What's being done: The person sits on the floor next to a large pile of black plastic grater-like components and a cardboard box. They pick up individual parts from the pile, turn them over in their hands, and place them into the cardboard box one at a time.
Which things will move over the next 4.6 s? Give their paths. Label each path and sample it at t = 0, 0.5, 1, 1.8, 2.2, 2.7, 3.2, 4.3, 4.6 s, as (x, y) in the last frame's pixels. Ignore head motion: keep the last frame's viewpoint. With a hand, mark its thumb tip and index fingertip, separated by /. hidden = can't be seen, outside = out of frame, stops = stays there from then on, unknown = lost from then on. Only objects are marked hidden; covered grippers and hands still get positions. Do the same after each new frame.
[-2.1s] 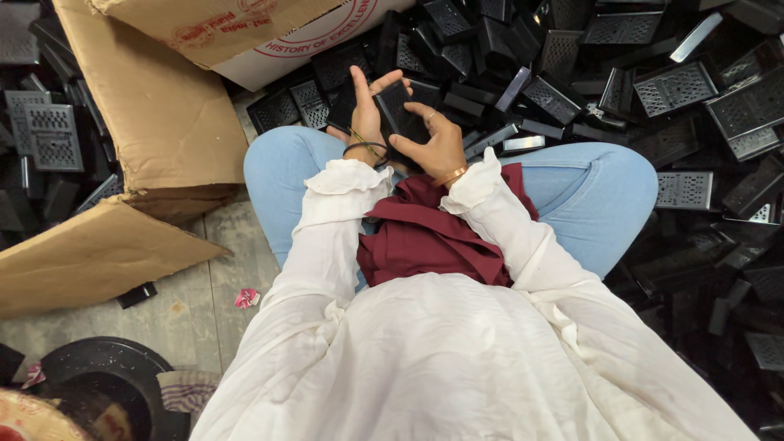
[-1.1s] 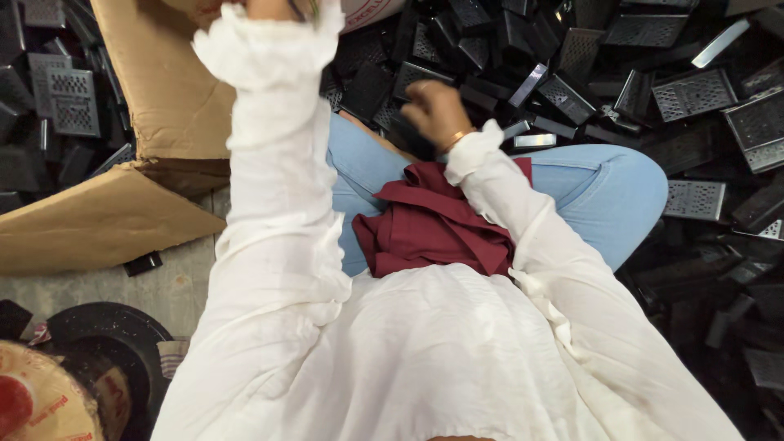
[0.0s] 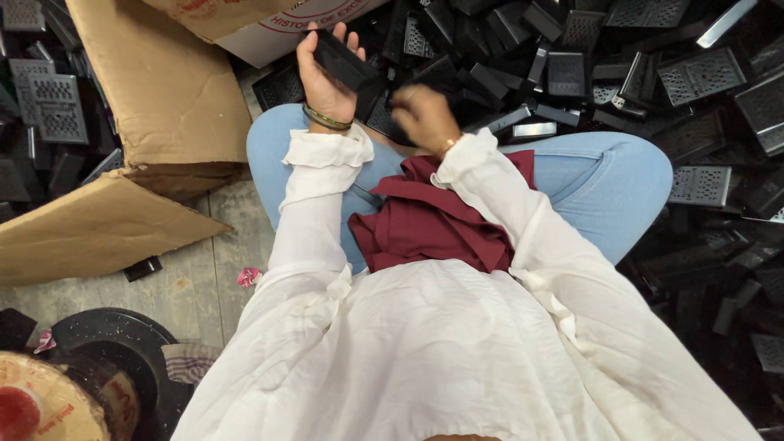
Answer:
black plastic grater box: (347, 64) (360, 71) (389, 44) (401, 85) (403, 87) (396, 78) hidden hidden hidden
left hand: (315, 35)/(318, 18) (304, 32)/(349, 18) (330, 33)/(370, 26) (351, 42)/(396, 37) (363, 45)/(402, 42) (377, 37)/(394, 25) (315, 21)/(328, 22) (360, 43)/(335, 20) (359, 41)/(342, 26)
right hand: (391, 111)/(389, 91) (395, 125)/(396, 88) (409, 94)/(426, 57) (390, 98)/(402, 65) (396, 105)/(407, 70) (422, 93)/(417, 83) (385, 41)/(395, 32) (405, 129)/(400, 111) (385, 134)/(363, 118)

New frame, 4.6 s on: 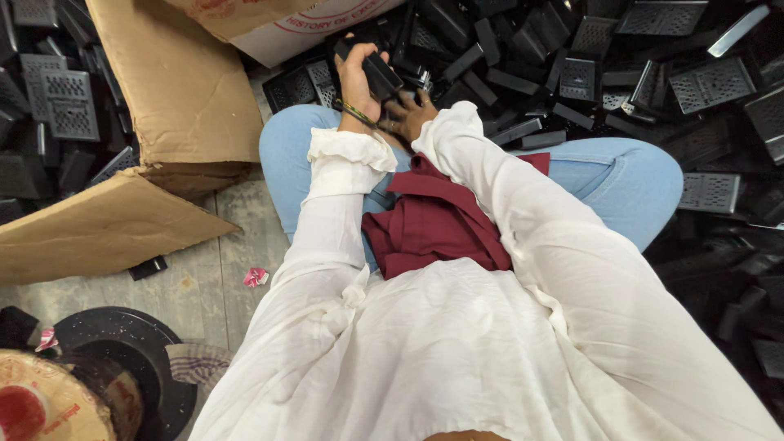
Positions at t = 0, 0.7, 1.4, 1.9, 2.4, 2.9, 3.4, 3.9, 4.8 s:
black plastic grater box: (374, 71) (371, 72) (374, 79) (383, 80) (418, 72) hidden hidden hidden (393, 90)
black perforated grater plate: hidden hidden hidden hidden hidden (513, 84) (512, 72) (512, 68) (510, 59)
left hand: (368, 42)/(351, 27) (359, 38)/(352, 34) (355, 35)/(352, 34) (370, 36)/(367, 34) (421, 109)/(428, 94) (437, 131)/(442, 121) (435, 134)/(438, 125) (428, 140)/(436, 126) (382, 32)/(382, 24)
right hand: (392, 135)/(369, 119) (460, 70)/(455, 46) (402, 105)/(401, 102) (435, 101)/(433, 91) (477, 79)/(472, 69) (532, 93)/(544, 88) (528, 83)/(538, 81) (529, 80)/(538, 78) (522, 80)/(530, 77)

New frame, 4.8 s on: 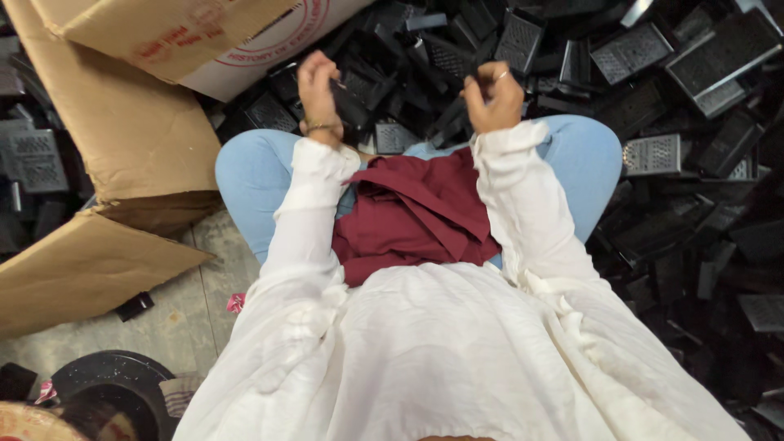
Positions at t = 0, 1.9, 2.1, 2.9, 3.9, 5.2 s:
black plastic grater box: (349, 107) (337, 4) hidden hidden hidden hidden
black plastic grater box: hidden hidden hidden (339, 78) (376, 117) (367, 96)
left hand: (329, 55)/(329, 47) (296, 63)/(322, 45) (289, 63)/(310, 59) (336, 68)/(316, 51) (351, 67)/(391, 91) (358, 74)/(361, 48)
right hand: (466, 78)/(474, 75) outside outside (426, 107)/(429, 101) (410, 95)/(405, 82) (393, 107)/(390, 93)

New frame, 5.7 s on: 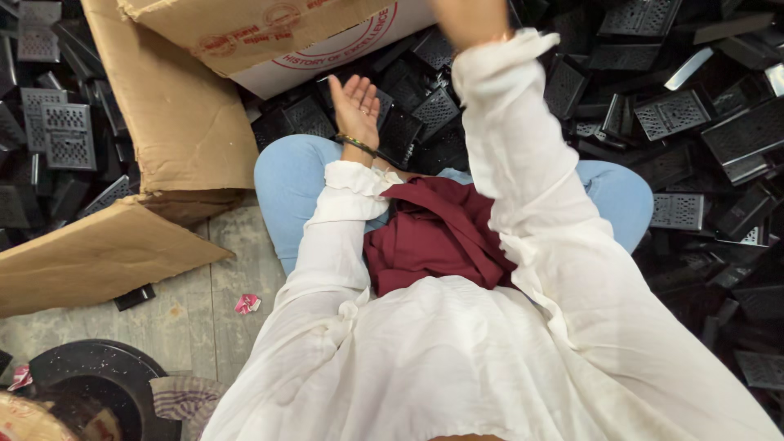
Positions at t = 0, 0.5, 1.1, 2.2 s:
left hand: (323, 72)/(356, 65) (414, 133)/(410, 82) (396, 105)/(402, 89) (392, 92)/(396, 74)
right hand: (419, 26)/(422, 2) (434, 122)/(439, 105) (406, 136)/(420, 129) (416, 134)/(417, 108)

